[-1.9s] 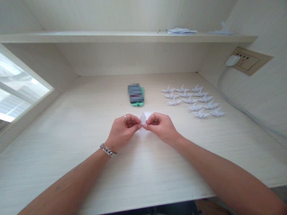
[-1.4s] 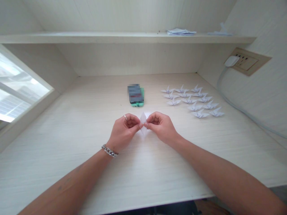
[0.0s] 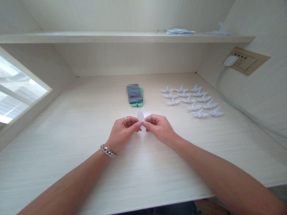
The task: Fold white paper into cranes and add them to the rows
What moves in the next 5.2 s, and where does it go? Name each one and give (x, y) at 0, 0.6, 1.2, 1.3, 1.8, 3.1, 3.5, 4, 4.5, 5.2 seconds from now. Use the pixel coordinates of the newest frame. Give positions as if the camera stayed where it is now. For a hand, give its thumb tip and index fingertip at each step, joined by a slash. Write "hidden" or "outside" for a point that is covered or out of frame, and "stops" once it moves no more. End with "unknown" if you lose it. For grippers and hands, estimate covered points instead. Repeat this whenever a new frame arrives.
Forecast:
white folded paper: (141, 119) (141, 120) (139, 122) (138, 121) (136, 121) (137, 121) (138, 122) (138, 124) (141, 123) (143, 125)
left hand: (144, 123)/(141, 124) (143, 124)/(141, 127) (143, 122)/(140, 127) (142, 121)/(139, 128) (138, 119)/(135, 126) (141, 121)/(136, 127) (135, 116)/(136, 121) (143, 128)/(145, 123) (143, 125)/(140, 127) (143, 127)/(141, 124)
right hand: (141, 123)/(144, 126) (142, 123)/(144, 127) (140, 124)/(143, 129) (139, 125)/(142, 130) (136, 127)/(140, 134) (136, 126)/(140, 132) (139, 126)/(143, 131) (142, 129)/(142, 137) (143, 121)/(143, 123) (143, 126)/(144, 123)

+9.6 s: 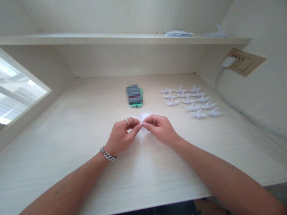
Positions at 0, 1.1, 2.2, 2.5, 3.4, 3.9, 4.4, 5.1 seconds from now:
white folded paper: (143, 125) (142, 125) (140, 126) (139, 125) (140, 124) (139, 124) (139, 124) (138, 121)
left hand: (143, 126)/(141, 128) (141, 122)/(139, 125) (140, 121)/(139, 126) (138, 120)/(137, 125) (139, 120)/(138, 128) (139, 120)/(138, 127) (138, 120)/(138, 127) (135, 117)/(135, 123)
right hand: (143, 124)/(142, 125) (141, 125)/(143, 130) (138, 126)/(139, 134) (138, 126)/(139, 134) (140, 126)/(141, 133) (140, 125)/(141, 132) (141, 125)/(142, 133) (142, 122)/(142, 127)

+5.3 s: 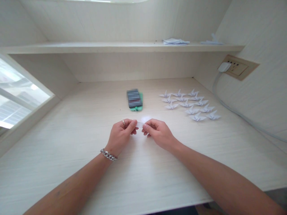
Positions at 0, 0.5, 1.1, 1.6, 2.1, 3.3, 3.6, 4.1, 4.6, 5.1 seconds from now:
left hand: (138, 121)/(138, 128) (142, 126)/(142, 128) (141, 124)/(141, 128) (144, 129)/(142, 130) (145, 130)/(141, 128) (142, 125)/(140, 126) (142, 125)/(140, 125) (142, 125)/(140, 125) (142, 125)/(139, 124) (142, 128)/(138, 122)
right hand: (143, 126)/(143, 130) (146, 122)/(146, 126) (143, 126)/(144, 127) (144, 125)/(143, 124) (143, 127)/(143, 125) (142, 127)/(142, 126) (142, 127)/(142, 125) stops

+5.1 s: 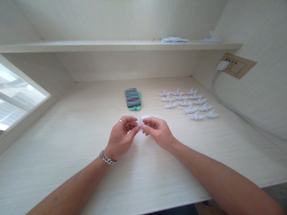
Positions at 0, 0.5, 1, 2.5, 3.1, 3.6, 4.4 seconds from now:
white folded paper: (140, 123) (142, 124) (139, 125) (142, 128) stops
left hand: (141, 128)/(137, 121) (142, 129)/(140, 124) (142, 128)/(140, 125) (141, 129)/(141, 127) (141, 129)/(139, 126) (141, 128)/(142, 129) (139, 129)/(141, 131)
right hand: (141, 127)/(141, 123) (140, 127)/(142, 127) (141, 129)/(139, 130) (141, 129)/(142, 130) (142, 129)/(143, 129) (144, 127)/(145, 124) (140, 131)/(142, 127)

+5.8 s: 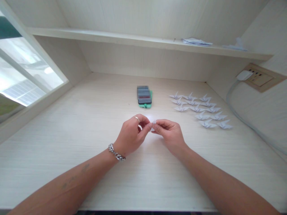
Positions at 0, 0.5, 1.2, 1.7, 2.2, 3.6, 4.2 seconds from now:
left hand: (151, 125)/(149, 126) (156, 128)/(153, 125) (153, 127)/(153, 128) (152, 128)/(152, 129) (154, 129)/(153, 127) (155, 128)/(151, 133) (153, 124)/(151, 130)
right hand: (152, 126)/(153, 125) (156, 121)/(155, 123) (154, 125)/(155, 125) (157, 122)/(156, 123) (156, 121)/(157, 124) (154, 121)/(154, 126) (153, 122)/(154, 127)

